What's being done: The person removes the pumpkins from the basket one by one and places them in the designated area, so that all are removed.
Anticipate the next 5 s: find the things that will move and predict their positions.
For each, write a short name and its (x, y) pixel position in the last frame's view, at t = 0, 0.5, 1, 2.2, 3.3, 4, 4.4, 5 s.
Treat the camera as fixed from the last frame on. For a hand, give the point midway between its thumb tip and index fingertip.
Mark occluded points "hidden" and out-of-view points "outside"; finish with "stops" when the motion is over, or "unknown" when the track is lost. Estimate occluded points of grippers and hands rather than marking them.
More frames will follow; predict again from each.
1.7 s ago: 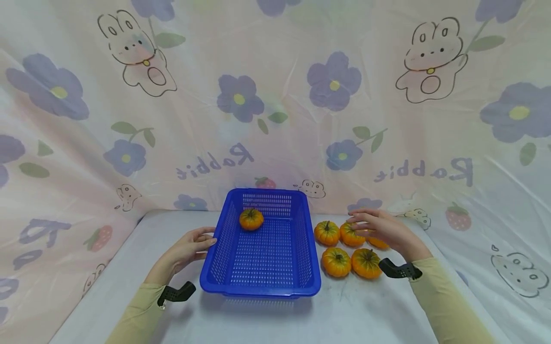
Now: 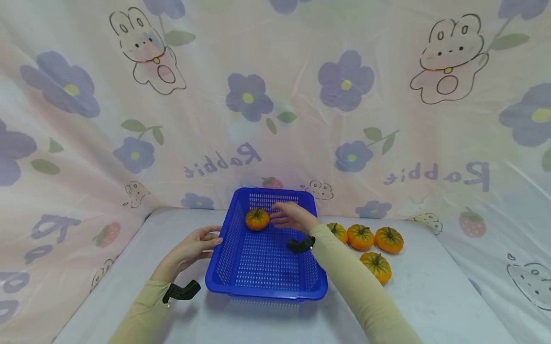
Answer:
small orange pumpkin: (257, 220) (257, 220) (257, 220) (253, 222) (250, 227) (251, 222) (256, 211) (277, 205)
right hand: (274, 209) (273, 209) (271, 209) (264, 217) (257, 226) (258, 217) (263, 204) (285, 197)

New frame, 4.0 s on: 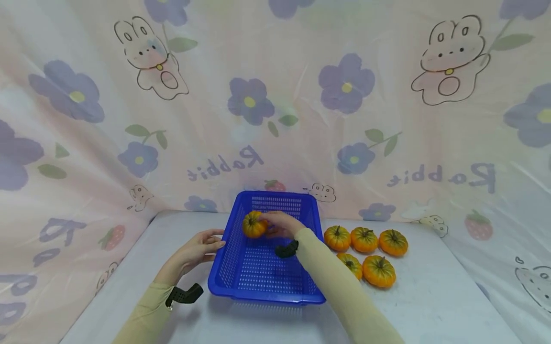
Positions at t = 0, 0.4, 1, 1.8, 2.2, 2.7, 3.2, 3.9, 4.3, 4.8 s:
small orange pumpkin: (254, 225) (259, 214) (279, 207) (322, 222) (352, 226) (393, 243) (412, 260) (413, 269) (411, 270) (408, 272)
right hand: (261, 220) (265, 207) (287, 200) (331, 214) (364, 218) (408, 237) (430, 255) (430, 261) (426, 263) (424, 264)

